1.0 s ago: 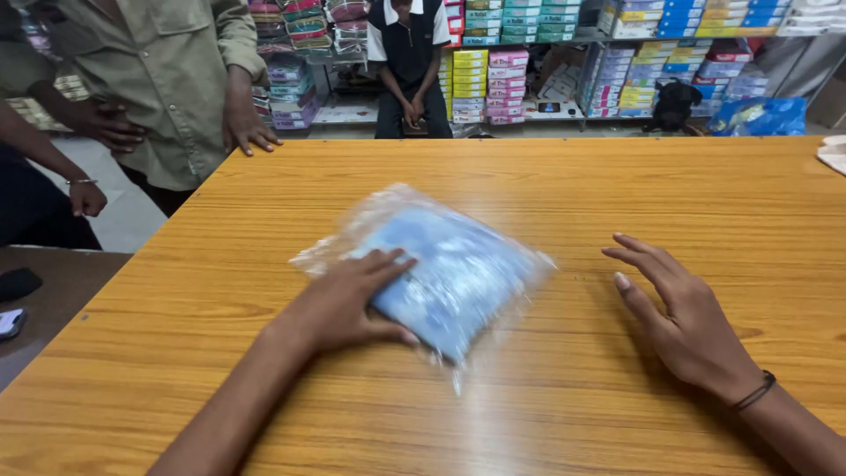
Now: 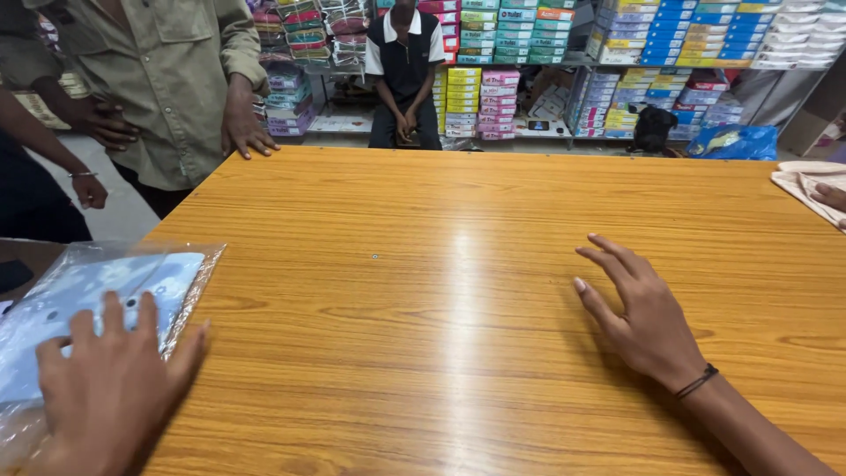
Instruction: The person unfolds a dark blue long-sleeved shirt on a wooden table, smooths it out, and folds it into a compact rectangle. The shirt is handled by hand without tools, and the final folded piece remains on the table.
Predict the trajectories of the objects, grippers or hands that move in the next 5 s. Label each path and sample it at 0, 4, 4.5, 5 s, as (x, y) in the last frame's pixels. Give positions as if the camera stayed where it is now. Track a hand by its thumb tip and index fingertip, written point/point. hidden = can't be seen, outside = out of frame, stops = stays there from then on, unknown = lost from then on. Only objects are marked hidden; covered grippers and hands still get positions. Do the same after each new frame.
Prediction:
light blue patterned shirt in clear plastic bag: (90, 324) (111, 330) stops
dark blue long-sleeved shirt: hidden (463, 272) (487, 298) (466, 352)
left hand: (199, 329)/(140, 300) (279, 157)/(263, 125) (360, 400)/(378, 333) outside/(304, 427)
right hand: (578, 286)/(581, 251) (791, 206)/(796, 182) (747, 360)/(723, 285) (704, 473)/(686, 395)

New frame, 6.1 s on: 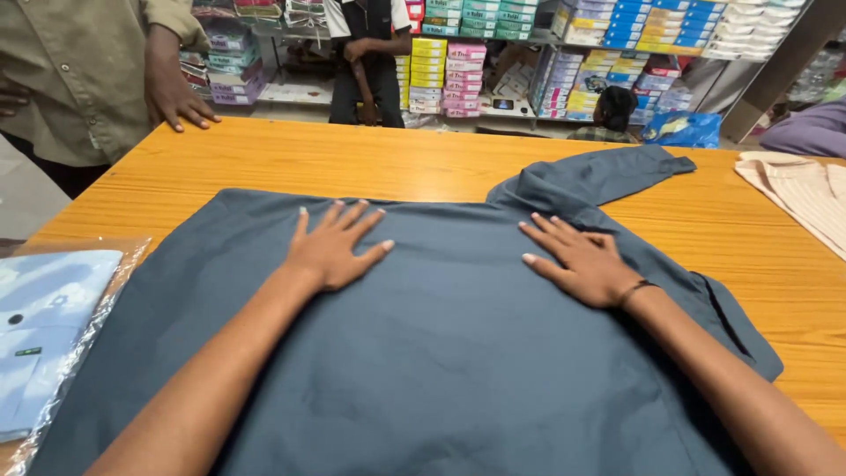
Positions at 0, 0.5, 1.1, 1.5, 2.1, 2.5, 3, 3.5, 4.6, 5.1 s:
dark blue long-sleeved shirt: (430, 357) (421, 366) (427, 382) (435, 389) (464, 381) (450, 389) (449, 353) (493, 355) (444, 353) (446, 356)
left hand: (382, 246)/(376, 210) (405, 460)/(404, 379) (298, 462)/(305, 375) outside/(270, 419) outside/(219, 389) (352, 389)/(348, 327) (292, 300)/(288, 253) (390, 354)/(400, 300) (279, 288)/(255, 246) (277, 291)/(254, 249)
right hand: (534, 263)/(526, 229) (536, 420)/(524, 339) (677, 474)/(669, 395) outside/(681, 444) outside/(735, 453) (625, 391)/(613, 325) (620, 330)/(607, 278) (647, 364)/(627, 291) (642, 310)/(637, 270) (646, 314)/(644, 273)

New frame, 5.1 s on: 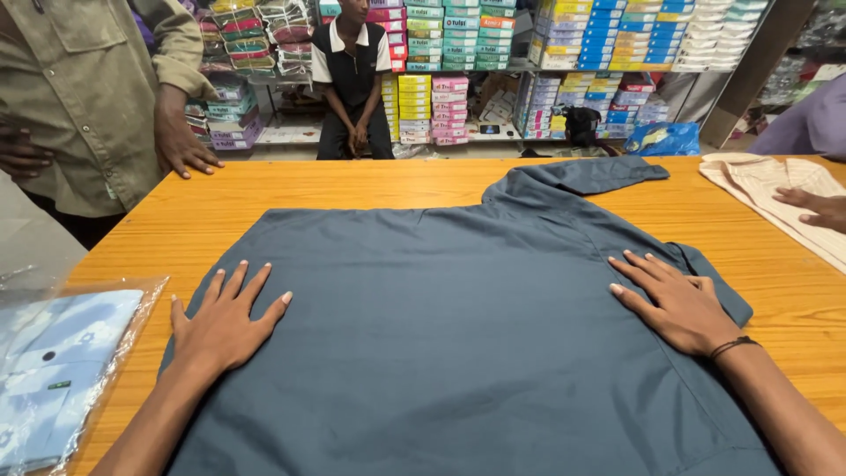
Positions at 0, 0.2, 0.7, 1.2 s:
right hand: (620, 297)/(616, 262) (618, 296)/(614, 260) (633, 294)/(631, 261) (642, 284)/(644, 245)

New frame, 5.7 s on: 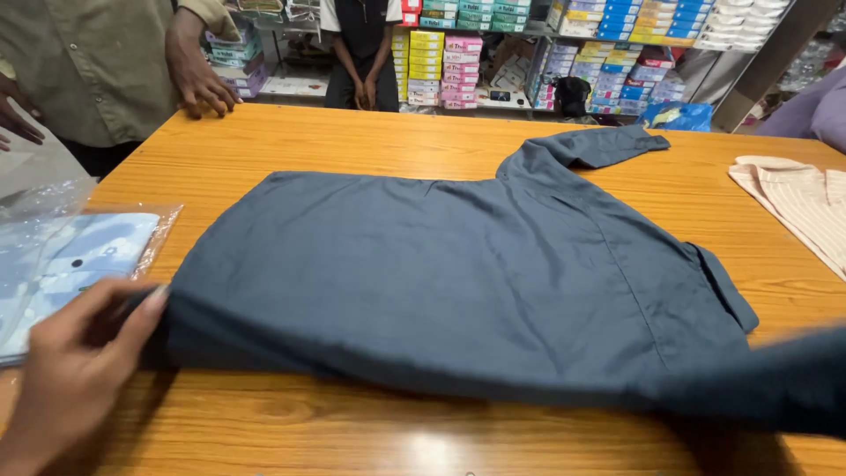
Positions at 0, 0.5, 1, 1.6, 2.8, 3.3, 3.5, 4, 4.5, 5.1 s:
dark blue long-sleeved shirt: (463, 291) (464, 273) (444, 260) (429, 293) (458, 274) (465, 281) (456, 277) (458, 284) (448, 280) (454, 287)
left hand: (158, 305)/(165, 295) (261, 246)/(245, 237) (552, 290)/(536, 230) (528, 66)/(555, 62) (258, 264)/(254, 241) (246, 265)/(230, 238) (273, 260)/(264, 240) (434, 316)/(431, 263) (304, 301)/(302, 251) (288, 317)/(286, 264)

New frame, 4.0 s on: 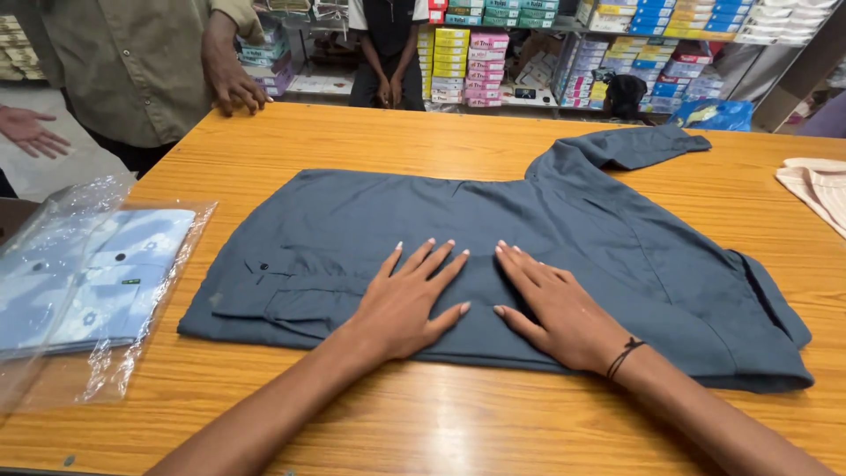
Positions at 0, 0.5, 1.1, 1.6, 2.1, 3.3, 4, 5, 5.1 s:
dark blue long-sleeved shirt: (482, 275) (473, 271) (478, 278) (467, 298) (468, 296) (460, 296) stops
left hand: (459, 305)/(457, 253) (334, 285)/(333, 238) (319, 300)/(317, 249) (362, 274)/(355, 232) (466, 237)/(464, 201) (336, 212)/(327, 180) (328, 199)/(325, 173) (332, 209)/(315, 183) (331, 208)/(314, 184)
right hand: (506, 309)/(505, 251) (589, 327)/(583, 264) (678, 348)/(676, 284) (640, 276)/(629, 243) (535, 237)/(521, 206) (544, 241)/(525, 214) (597, 236)/(591, 206) stops

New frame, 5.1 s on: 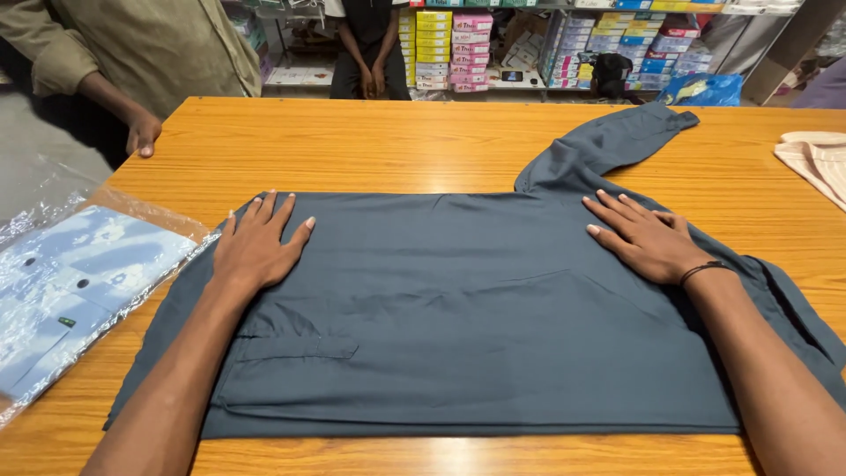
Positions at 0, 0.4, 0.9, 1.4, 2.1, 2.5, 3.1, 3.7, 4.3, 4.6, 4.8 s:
left hand: (309, 223)/(288, 195) (305, 221)/(284, 194) (306, 222)/(285, 194) (306, 221)/(286, 193) (291, 215)/(263, 187) (499, 256)/(485, 214) (302, 229)/(286, 196) (296, 227)/(279, 194) (298, 228)/(281, 195) (292, 215)/(285, 182) (375, 262)/(381, 225)
right hand: (597, 235)/(589, 202) (600, 235)/(595, 202) (601, 233)/(595, 200) (602, 232)/(597, 198) (593, 227)/(595, 193) (519, 275)/(510, 229) (600, 240)/(602, 204) (643, 315)/(617, 267) (733, 313)/(741, 269) (730, 320)/(739, 276) (711, 318)/(699, 272)

